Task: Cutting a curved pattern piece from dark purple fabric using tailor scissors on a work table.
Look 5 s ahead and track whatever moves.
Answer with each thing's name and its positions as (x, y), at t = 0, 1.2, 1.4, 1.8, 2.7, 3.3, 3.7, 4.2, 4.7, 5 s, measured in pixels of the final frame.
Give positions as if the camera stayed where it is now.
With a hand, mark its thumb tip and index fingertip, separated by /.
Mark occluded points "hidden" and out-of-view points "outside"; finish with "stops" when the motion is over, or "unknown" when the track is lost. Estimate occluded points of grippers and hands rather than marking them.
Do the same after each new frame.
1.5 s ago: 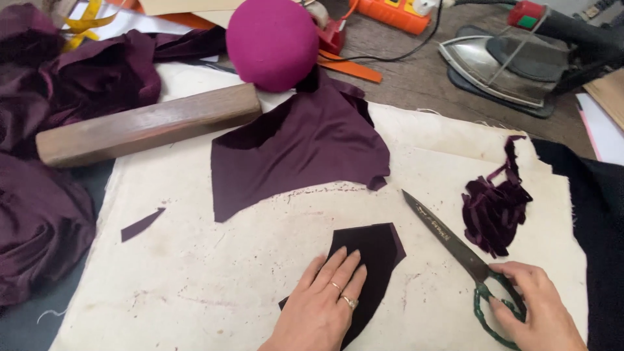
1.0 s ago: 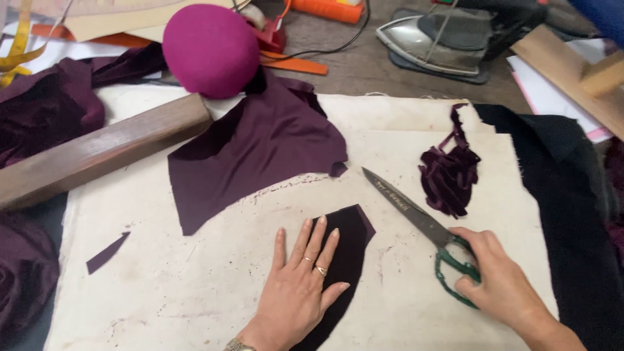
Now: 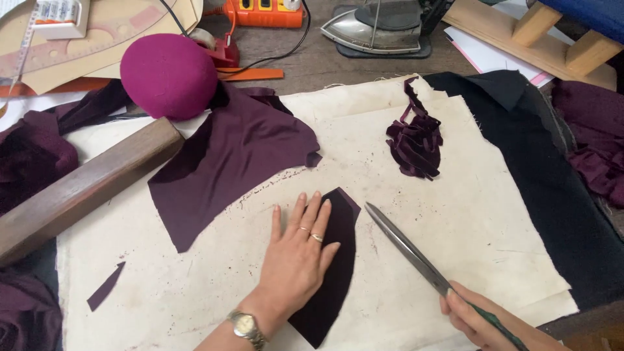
green-handled tailor scissors: (441, 285) (422, 281) (422, 281) (422, 280) (419, 280) (414, 275) (410, 272) (452, 242) (440, 224) (434, 204)
dark curved fabric pattern piece: (331, 268) (331, 268) (331, 268) (331, 268) (331, 268) (331, 268) (331, 268) (331, 268) (344, 249) (342, 260)
left hand: (339, 245)/(328, 202) (345, 246)/(331, 202) (345, 247)/(331, 202) (345, 247)/(331, 202) (345, 246)/(331, 203) (345, 246)/(330, 203) (345, 246)/(330, 202) (338, 236)/(325, 205) (321, 219)/(323, 224) (320, 238)/(318, 237)
right hand: (477, 348)/(451, 295) (412, 285)/(413, 303) (412, 286)/(423, 305) (413, 285)/(426, 306) (408, 284)/(404, 297) (398, 277)/(402, 292) (394, 271)/(405, 297) (445, 242)/(457, 275) (436, 235)/(454, 246) (434, 215)/(448, 228)

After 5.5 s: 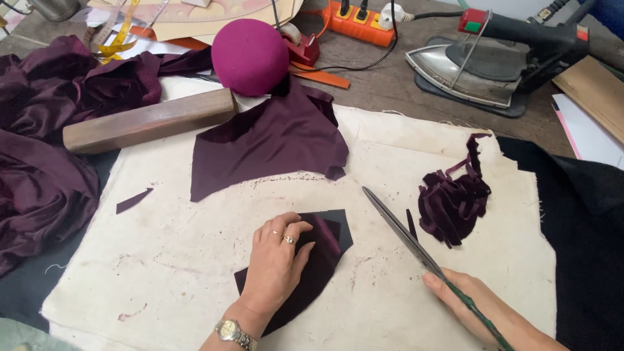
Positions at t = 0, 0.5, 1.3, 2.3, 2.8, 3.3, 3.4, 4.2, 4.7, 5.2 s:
green-handled tailor scissors: (432, 266) (431, 263) (425, 263) (419, 270) (357, 325) outside outside outside outside outside
dark curved fabric pattern piece: (308, 271) (306, 270) (293, 258) (307, 250) (294, 282) (293, 281) (297, 285) stops
left hand: (309, 243)/(307, 229) (324, 225)/(328, 219) (323, 297)/(344, 276) (318, 268)/(340, 241) (307, 267)/(320, 232) (312, 262)/(334, 243) (311, 262)/(333, 243) (311, 258)/(333, 242) stops
right hand: (424, 273)/(422, 297) (421, 271)/(444, 295) (417, 274)/(440, 296) (402, 275)/(430, 284) (341, 314)/(366, 331) outside outside outside outside (285, 338)/outside

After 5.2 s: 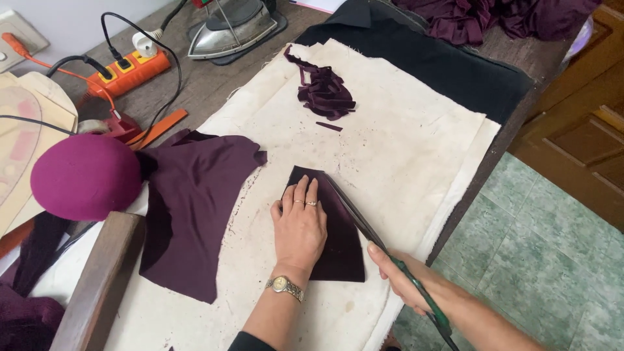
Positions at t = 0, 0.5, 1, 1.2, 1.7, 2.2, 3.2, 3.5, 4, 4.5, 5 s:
green-handled tailor scissors: (382, 249) (378, 250) (380, 242) (375, 241) (369, 235) (419, 153) (396, 49) stops
bunch of purple fabric trimmings: (326, 93) (326, 93) (326, 93) (326, 93) (326, 93) (326, 93) (326, 93) (324, 101) (325, 98) (345, 142) (356, 156)
left hand: (318, 205)/(314, 182) (319, 205)/(314, 181) (319, 205)/(314, 181) (319, 205)/(314, 181) (320, 205)/(314, 180) (319, 204)/(313, 181) outside (318, 210)/(323, 222) (340, 191)/(326, 182) (328, 176)/(321, 172) (352, 173)/(345, 163)
right hand: (372, 240)/(391, 278) (366, 247)/(376, 272) (371, 245)/(388, 275) (362, 238)/(381, 270) (357, 236)/(382, 267) (410, 175)/(437, 189) (330, 68)/(322, 61) (298, 78)/(294, 76) (318, 98)/(307, 88) (333, 125)/(325, 122) (368, 160)/(347, 154)

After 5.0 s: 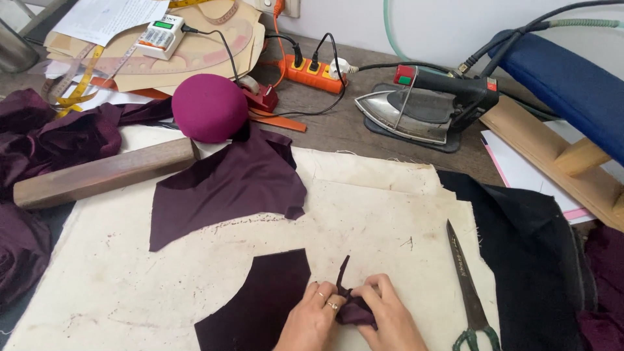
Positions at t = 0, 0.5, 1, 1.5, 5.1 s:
dark curved fabric pattern piece: (257, 305) (257, 305) (257, 305) (257, 305) (77, 265)
bunch of purple fabric trimmings: (355, 308) (343, 291) (358, 293) (319, 284) hidden
left hand: (336, 314)/(343, 299) (332, 277)/(333, 286) (332, 262)/(330, 259) (316, 247)/(325, 245) unknown
right hand: (362, 324)/(354, 297) (339, 301)/(330, 271) (356, 295)/(350, 284) (339, 289)/(328, 271) (71, 276)/(87, 255)

